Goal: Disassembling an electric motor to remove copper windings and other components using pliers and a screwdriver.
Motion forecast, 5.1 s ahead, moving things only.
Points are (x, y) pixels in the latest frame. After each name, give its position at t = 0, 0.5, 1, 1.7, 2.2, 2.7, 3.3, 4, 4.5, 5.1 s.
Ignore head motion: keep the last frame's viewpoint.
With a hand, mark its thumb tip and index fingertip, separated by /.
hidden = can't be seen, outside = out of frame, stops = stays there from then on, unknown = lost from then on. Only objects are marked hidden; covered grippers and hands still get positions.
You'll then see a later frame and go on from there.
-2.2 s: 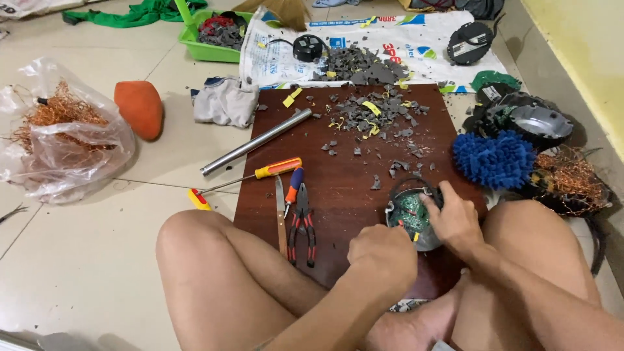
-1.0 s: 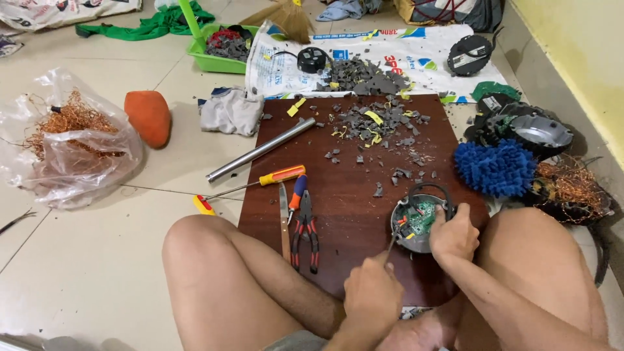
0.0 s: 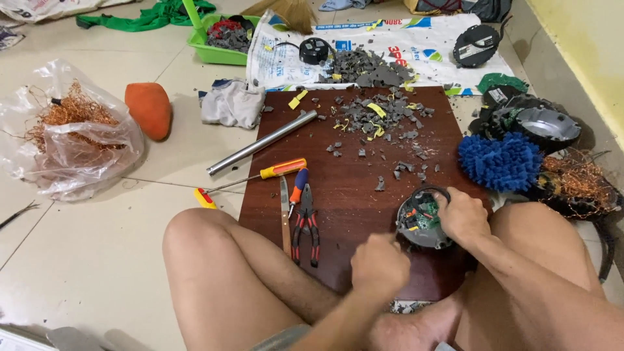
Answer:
thin screwdriver with dark blue handle: (396, 237) (395, 238) (385, 231) (382, 247) (395, 251) (407, 251) (409, 242) (399, 244) (412, 250) (417, 251)
left hand: (393, 251)/(398, 246) (380, 250)/(388, 242) (367, 240)/(370, 243) (369, 258)/(373, 253) (387, 265)/(391, 256) (404, 264)/(404, 258) (404, 258)/(404, 245) (391, 265)/(393, 260) (407, 272)/(403, 256) (420, 273)/(414, 255)
right hand: (440, 197)/(443, 200) (440, 208)/(438, 211) (433, 202)/(433, 209) (432, 205)/(435, 210) (439, 207)/(442, 212) (440, 203)/(444, 205) (440, 207)/(447, 212) (439, 200)/(446, 204) (444, 202)/(450, 206) (444, 202)/(452, 209)

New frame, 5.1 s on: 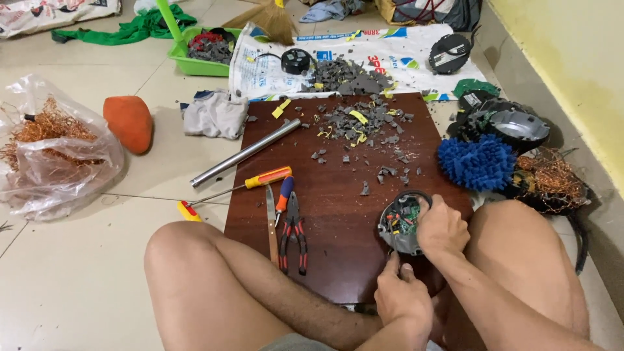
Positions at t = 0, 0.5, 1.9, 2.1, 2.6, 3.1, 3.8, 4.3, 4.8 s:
thin screwdriver with dark blue handle: (394, 253) (331, 237) (371, 215) stops
red and black pliers: (293, 230) (293, 230) (316, 216) (343, 217) (376, 227) (380, 232) (379, 247) (368, 254) (394, 256)
left hand: (403, 274)/(396, 256) (331, 257)/(330, 244) (306, 215)/(295, 224) (332, 229)/(322, 221) (356, 237)/(349, 229) (368, 233)/(359, 230) (405, 254)/(385, 263) (373, 255)/(363, 258) (390, 242)/(396, 255)
right hand: (423, 202)/(432, 209) (426, 195)/(430, 206) (446, 185)/(448, 208) (437, 189)/(441, 210) (436, 192)/(430, 215) (429, 195)/(428, 209) (428, 203)/(428, 211) (416, 204)/(417, 207) (409, 213)/(422, 204)

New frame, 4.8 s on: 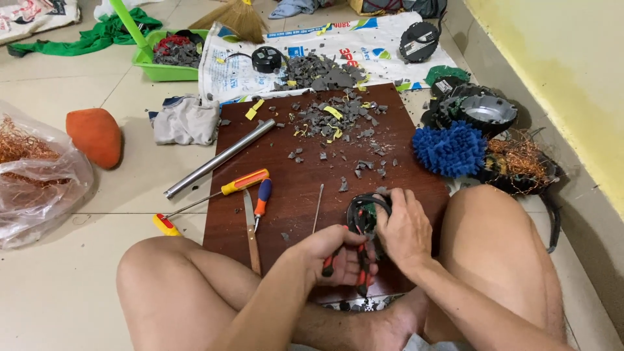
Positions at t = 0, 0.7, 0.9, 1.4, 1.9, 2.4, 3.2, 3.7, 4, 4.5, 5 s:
round motor housing with green circuit board: (368, 218) (386, 195) (386, 195) (386, 195) (386, 197) (376, 228) (369, 228) (373, 225) (371, 224) (371, 226) (373, 217)
red and black pliers: (355, 253) (341, 237) (348, 240) (342, 242) (336, 237) (332, 237) (327, 247) (341, 261) (343, 241) (321, 254) (355, 264)
left hand: (362, 238)/(369, 250) (342, 256)/(339, 256) (350, 258)/(346, 262) (338, 259)/(337, 264) (328, 251)/(321, 248) (325, 238)/(319, 228) (325, 261)/(318, 243) (356, 253)/(355, 265) (335, 254)/(333, 257) (335, 254)/(324, 240) (365, 260)/(369, 266)
right hand: (379, 208)/(391, 198) (392, 189)/(409, 164) (378, 216)/(370, 201) (446, 168)/(438, 167) (395, 198)/(412, 201) (391, 210)/(391, 201) (380, 214)/(381, 193) (391, 212)/(392, 202) (389, 212)/(386, 196) (384, 213)/(387, 192) (388, 208)/(387, 190)

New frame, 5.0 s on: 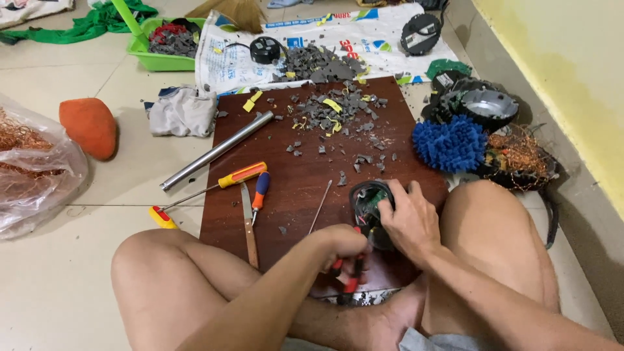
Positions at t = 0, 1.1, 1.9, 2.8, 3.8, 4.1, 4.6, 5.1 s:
round motor housing with green circuit board: (371, 212) (381, 197) (381, 209) (367, 223) (358, 226) (360, 222) (377, 218) (372, 209)
red and black pliers: (352, 258) (351, 235) (323, 224) (350, 245) (315, 248) (334, 266) (345, 250) (331, 245)
left hand: (363, 254)/(367, 260) (351, 248)/(346, 241) (315, 230)/(310, 221) (333, 245)/(336, 252) (321, 256)/(316, 236) (355, 256)/(345, 257) (359, 228)/(361, 238) (340, 255)/(337, 266)
right hand: (387, 202)/(386, 184) (387, 199)/(382, 203) (395, 206)/(407, 189) (383, 222)/(392, 202) (373, 222)/(383, 206) (371, 220)/(383, 198) (399, 216)/(412, 208) (392, 203)/(409, 176)

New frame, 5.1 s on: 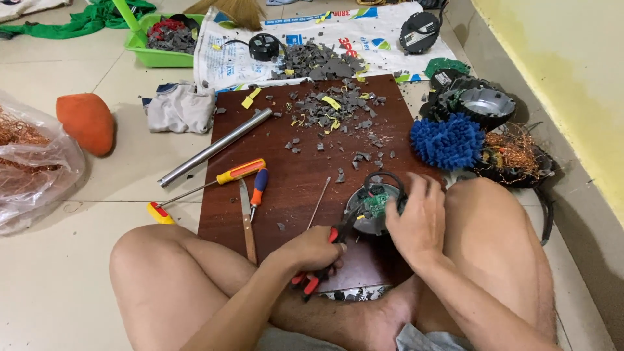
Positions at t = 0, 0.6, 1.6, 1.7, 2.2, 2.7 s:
thin screwdriver with dark blue handle: (314, 214) (314, 214) (305, 222) (306, 226) (334, 237) (336, 230)
red and black pliers: (331, 242) (335, 239) (274, 213) stops
left hand: (341, 252)/(338, 264) (343, 256)/(334, 264) (307, 239)/(298, 234) (303, 241)/(301, 228) (328, 249)/(335, 240) (327, 233)/(333, 231)
right hand: (392, 201)/(409, 174) (374, 219)/(367, 211) (397, 196)/(397, 185) (403, 194)/(402, 181) (398, 192)/(398, 178) (400, 189)/(397, 182)

